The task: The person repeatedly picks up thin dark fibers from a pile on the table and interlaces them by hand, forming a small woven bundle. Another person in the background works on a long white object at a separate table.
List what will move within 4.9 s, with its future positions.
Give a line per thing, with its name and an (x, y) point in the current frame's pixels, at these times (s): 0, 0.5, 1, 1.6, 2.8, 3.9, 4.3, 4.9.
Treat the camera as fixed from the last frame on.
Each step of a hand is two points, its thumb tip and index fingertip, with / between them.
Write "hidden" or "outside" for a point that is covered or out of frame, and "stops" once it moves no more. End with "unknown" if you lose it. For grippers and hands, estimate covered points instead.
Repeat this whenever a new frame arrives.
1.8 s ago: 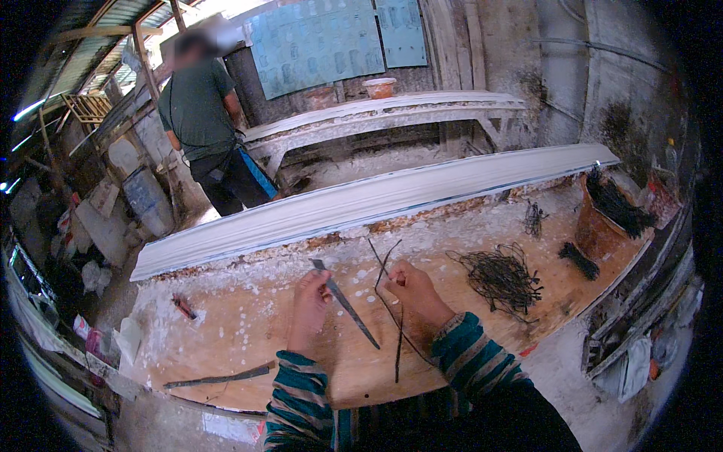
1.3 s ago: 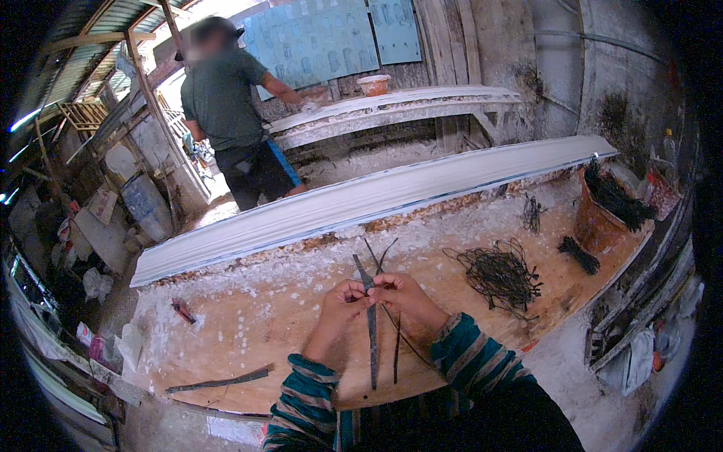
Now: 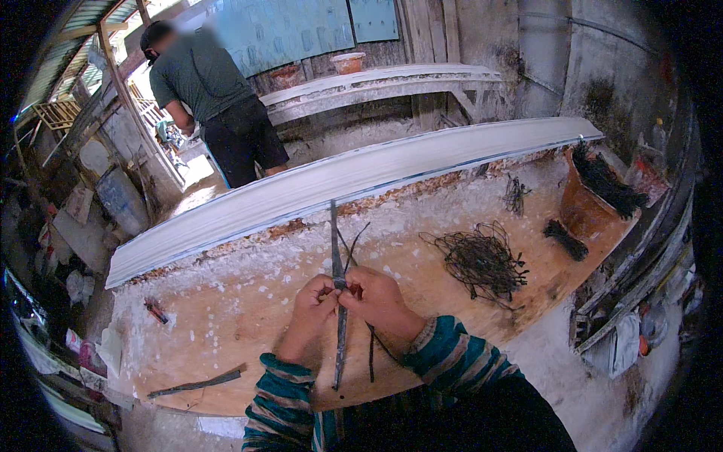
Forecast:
wide dark fiber strip: (340, 289) (341, 291) (320, 277) (197, 306) (330, 283) (327, 263) (349, 233) (383, 227)
thin dark fiber strip: hidden hidden (343, 287) (370, 266) (374, 312) stops
left hand: (339, 292)/(338, 292) (340, 294)/(341, 295) (312, 280)/(316, 278) (171, 299)/(176, 301) (328, 284)/(331, 286) (298, 271)/(299, 278) (244, 267)/(247, 269) (251, 273)/(232, 261)
right hand: (342, 297)/(348, 288) (343, 297)/(347, 289) (353, 285)/(358, 283) (379, 261)/(385, 259) (354, 280)/(358, 271) (374, 241)/(382, 259) (408, 218)/(410, 238) (421, 210)/(418, 231)

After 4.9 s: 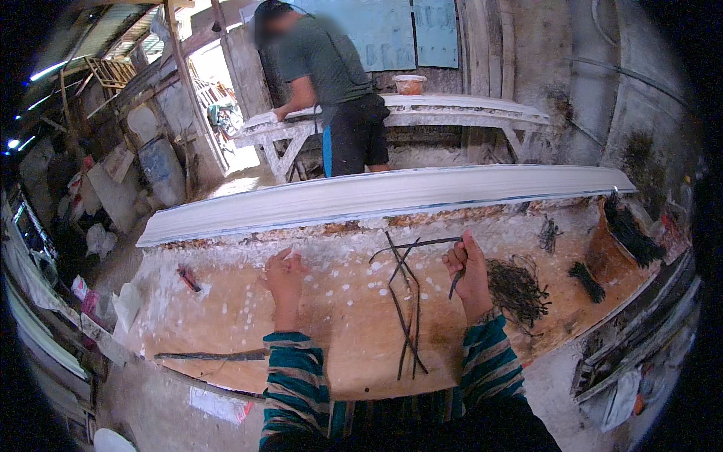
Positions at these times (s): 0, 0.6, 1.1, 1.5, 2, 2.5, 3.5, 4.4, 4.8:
wide dark fiber strip: (435, 241) (394, 280) (385, 263) (400, 247) (416, 248) (406, 210) (400, 258) (388, 265) (379, 263)
left hand: (299, 262)/(281, 247) (395, 293)/(401, 268) (347, 264)/(347, 259) (350, 267)/(351, 261) (360, 280)/(361, 274) (359, 270)/(360, 264) (394, 289)/(397, 281) (396, 290)/(398, 289) (389, 283)/(392, 285)
right hand: (471, 232)/(465, 250) (410, 265)/(410, 279) (429, 256)/(426, 269) (465, 237)/(455, 234) (473, 234)/(467, 222) (450, 244)/(446, 235) (400, 277)/(399, 275) (396, 283)/(399, 282) (397, 279)/(398, 276)

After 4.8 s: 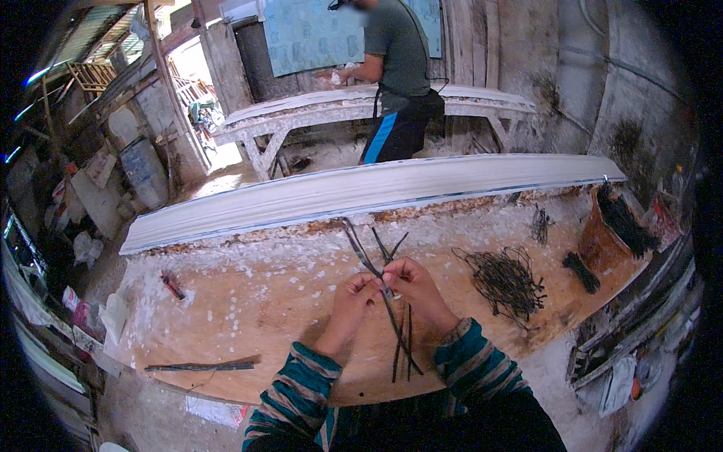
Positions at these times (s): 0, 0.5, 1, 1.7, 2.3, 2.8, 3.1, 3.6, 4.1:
wide dark fiber strip: (366, 261) (360, 257) (355, 259) (357, 259) (344, 259) (353, 247) (357, 243) (380, 249) (393, 252)
left hand: (377, 282)/(381, 283) (370, 276)/(372, 280) (368, 274)/(369, 280) (376, 280)/(374, 288) (369, 277)/(367, 282) (369, 280)/(363, 282) (373, 282)/(365, 282) (371, 282)/(367, 281) (370, 281)/(372, 279)
right hand: (386, 278)/(387, 274) (384, 284)/(386, 280) (381, 290)/(375, 285) (388, 274)/(385, 276) (380, 284)/(376, 281) (379, 286)/(378, 287) (384, 279)/(381, 281) (382, 286)/(383, 282) (387, 291)/(385, 285)

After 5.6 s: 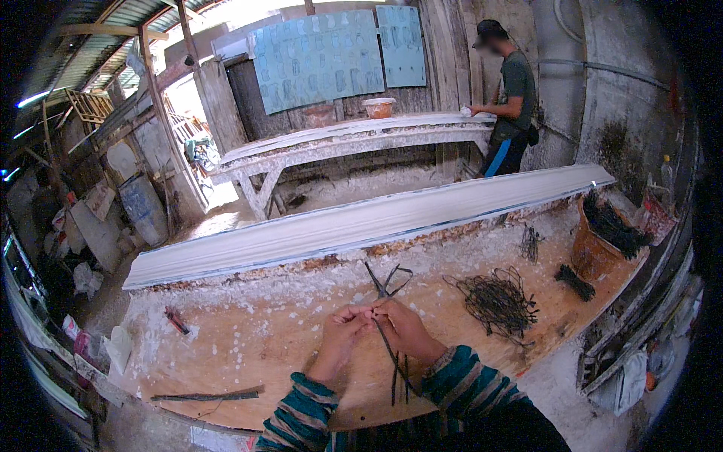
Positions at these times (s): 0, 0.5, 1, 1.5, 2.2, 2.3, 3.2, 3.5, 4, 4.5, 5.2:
wide dark fiber strip: (390, 288) (393, 288) (375, 305) (374, 305) (367, 315) (368, 315) (370, 306) (369, 310) (374, 316) (386, 341) (370, 313)
left hand: (366, 313)/(369, 311) (370, 317)/(357, 299) (375, 322)/(369, 311) (370, 317)/(345, 294) (369, 321)/(356, 301) (369, 320)/(356, 301) (368, 313)/(366, 308) (370, 315)/(364, 309) (368, 318)/(366, 315) (361, 331)/(363, 332) (350, 306)/(351, 306)
right hand: (379, 318)/(373, 309) (381, 315)/(378, 309) (380, 310)/(380, 311) (376, 313)/(372, 311) (372, 318)/(372, 315) (372, 318)/(372, 314) (377, 311)/(371, 311) (376, 313)/(370, 311) (373, 314)/(374, 310) (383, 322)/(389, 315) (371, 321)/(373, 310)

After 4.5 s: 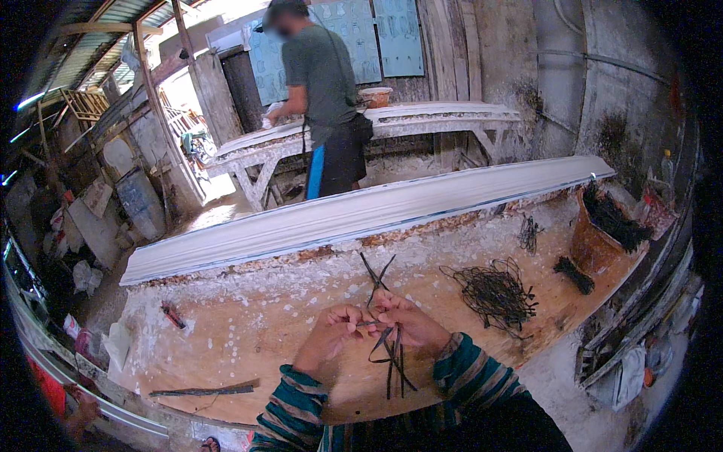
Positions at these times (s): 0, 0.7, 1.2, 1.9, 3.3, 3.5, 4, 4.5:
wide dark fiber strip: (381, 333) (365, 305) (382, 292) (358, 294) (346, 321) (357, 317) (394, 310) (345, 312)
left hand: (355, 324)/(357, 324) (344, 298)/(345, 297) (365, 310)/(361, 294) (341, 297)/(335, 286) (338, 299)/(335, 291) (350, 304)/(346, 292) (389, 336)/(385, 319) (330, 296)/(327, 293)
right hand: (377, 314)/(384, 307) (366, 313)/(368, 302) (382, 291)/(377, 289) (384, 297)/(377, 290) (365, 347)/(360, 346) (369, 343)/(376, 340) (399, 283)/(402, 282) (366, 328)/(365, 323)

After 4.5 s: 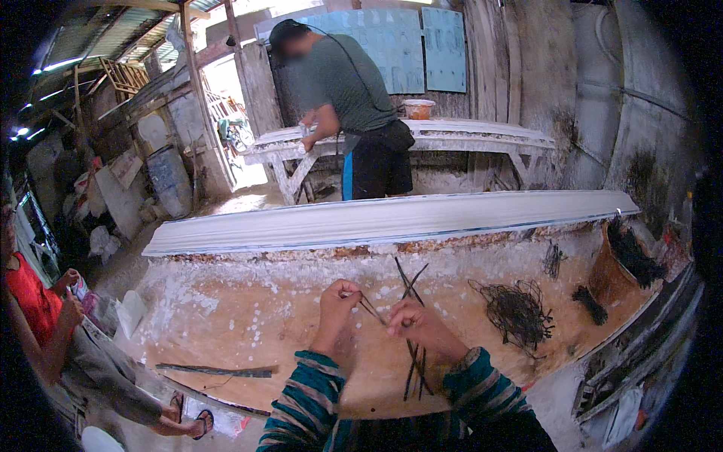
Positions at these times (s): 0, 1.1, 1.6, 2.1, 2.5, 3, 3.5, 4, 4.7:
wide dark fiber strip: (374, 312) (411, 301) (373, 308) (408, 314) (418, 307) (364, 319) (417, 313) (384, 294) (420, 316)
left hand: (361, 295)/(358, 291) (395, 315)/(393, 307) (359, 290)/(354, 289) (402, 318)/(402, 315) (406, 327)/(404, 325) (356, 293)/(356, 291) (402, 325)/(403, 323) (367, 294)/(363, 293) (413, 328)/(413, 329)
right hand: (393, 329)/(392, 325) (422, 293)/(426, 289) (393, 328)/(384, 322) (417, 299)/(418, 297) (430, 287)/(428, 279) (376, 347)/(372, 339) (423, 296)/(428, 294) (414, 304)/(414, 300) (422, 295)/(425, 294)

